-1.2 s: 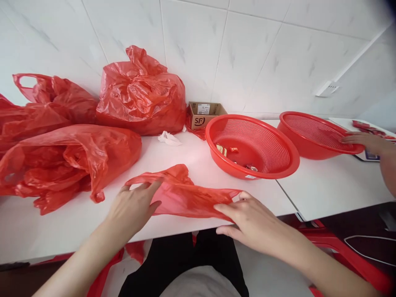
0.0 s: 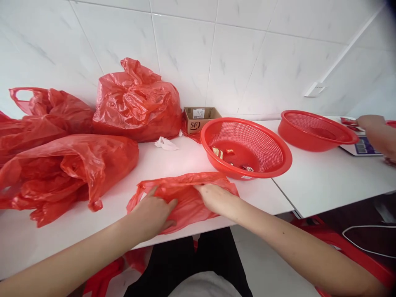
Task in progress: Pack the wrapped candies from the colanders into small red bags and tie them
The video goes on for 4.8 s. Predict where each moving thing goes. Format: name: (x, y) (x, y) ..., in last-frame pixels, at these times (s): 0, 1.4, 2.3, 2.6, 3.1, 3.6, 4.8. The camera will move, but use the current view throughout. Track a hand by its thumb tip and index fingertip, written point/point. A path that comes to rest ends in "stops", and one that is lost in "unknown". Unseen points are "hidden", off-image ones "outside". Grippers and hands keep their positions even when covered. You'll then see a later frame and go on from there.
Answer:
red and white candy packet: (217, 153) (217, 153) (216, 140) (215, 134) (199, 189) stops
left hand: (176, 221)/(174, 209) (154, 201)/(161, 179) (150, 200)/(154, 183) (148, 198)/(155, 181) (151, 200)/(154, 179) (159, 195)/(160, 172) (153, 200)/(153, 172)
right hand: (206, 193)/(195, 189) (207, 200)/(190, 178) unknown

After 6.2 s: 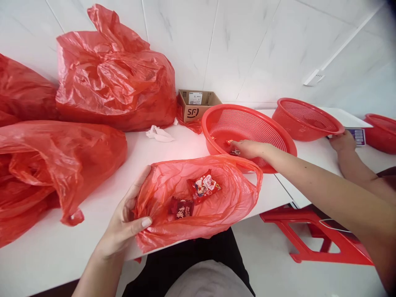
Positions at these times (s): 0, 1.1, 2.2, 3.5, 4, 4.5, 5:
small red plastic bag: (195, 200) (193, 199) (194, 199) (194, 220) (205, 230) (234, 258) (196, 222)
red and white candy packet: (204, 186) (204, 186) (204, 186) (217, 198) hidden hidden hidden
dark red wrapped candy: (236, 152) (165, 209) (165, 209) (182, 216) hidden hidden hidden
small orange-red wrapped candy: (230, 142) hidden hidden (180, 210) hidden hidden hidden
right hand: (234, 159)/(229, 147) (230, 150)/(226, 147) (208, 132)/(209, 133) (319, 172)/(327, 164) unknown

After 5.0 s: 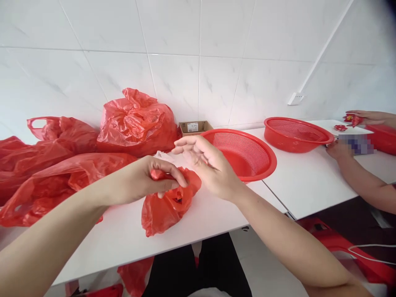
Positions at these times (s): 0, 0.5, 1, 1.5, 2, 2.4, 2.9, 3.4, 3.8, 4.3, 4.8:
small red plastic bag: (168, 202) (183, 206) (179, 200) (182, 198) (184, 206) (178, 207) (174, 208) (175, 201) (178, 199) (173, 199) (169, 200)
left hand: (176, 181)/(180, 188) (162, 180)/(179, 177) (134, 183)/(141, 183) (139, 185)/(158, 182) (176, 176)/(179, 176) (161, 190)/(171, 179) (154, 189)/(163, 190) (175, 193)/(163, 170) (176, 203)/(174, 203) (170, 184)/(176, 183) (161, 187)/(168, 185)
right hand: (182, 158)/(173, 153) (180, 182)/(165, 180) (208, 171)/(215, 179) (201, 159)/(204, 167) (178, 177)/(186, 158) (186, 195)/(178, 199) (188, 195)/(177, 192) (174, 188)/(168, 186) (177, 172)/(169, 175) (177, 172)/(169, 178) (183, 167)/(176, 178)

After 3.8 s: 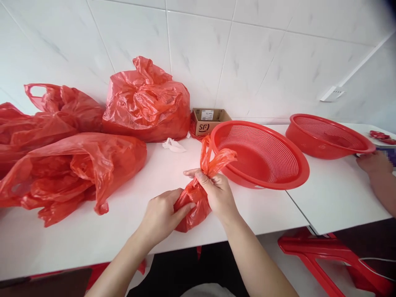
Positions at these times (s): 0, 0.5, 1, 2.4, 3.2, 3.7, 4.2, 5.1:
small red plastic bag: (195, 200) (191, 203) (186, 203) (194, 203) (190, 223) (183, 240) (194, 245) (186, 249)
left hand: (190, 203)/(187, 201) (187, 183)/(193, 182) (177, 186)/(184, 183) (193, 207)/(195, 202) (188, 195)/(183, 194) (188, 207)/(191, 203) unknown
right hand: (198, 170)/(187, 173) (198, 170)/(187, 176) (206, 165)/(195, 177) (206, 206)/(214, 224) (195, 205)/(194, 194) (194, 206)/(196, 207) (193, 209)/(193, 204) (197, 218)/(194, 217)

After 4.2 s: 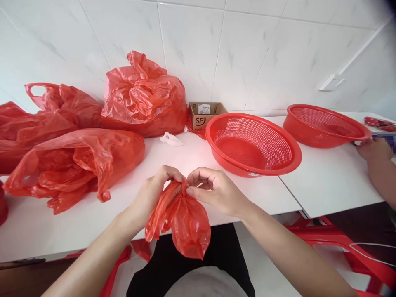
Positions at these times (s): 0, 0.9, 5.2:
small red plastic bag: (186, 221) (179, 226) hidden
right hand: (185, 191)/(186, 188) (190, 200)/(187, 199) (199, 207)/(195, 205)

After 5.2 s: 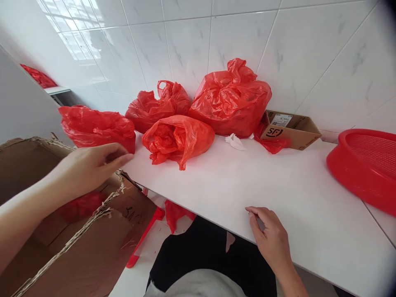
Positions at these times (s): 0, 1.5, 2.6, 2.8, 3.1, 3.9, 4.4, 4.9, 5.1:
small red plastic bag: hidden hidden (233, 188) (242, 186) (253, 184) (260, 184) (260, 193) (279, 206) (279, 187)
left hand: (139, 157)/(134, 159) (163, 136)/(160, 139) (176, 146)/(170, 145) unknown
right hand: (253, 215)/(247, 211) (185, 152)/(181, 146) (238, 181)/(234, 173) (256, 178)/(246, 167) (274, 179)/(264, 163) (342, 204)/(331, 193) (304, 210)/(305, 206) (326, 239)/(343, 235) (303, 243)/(314, 236)

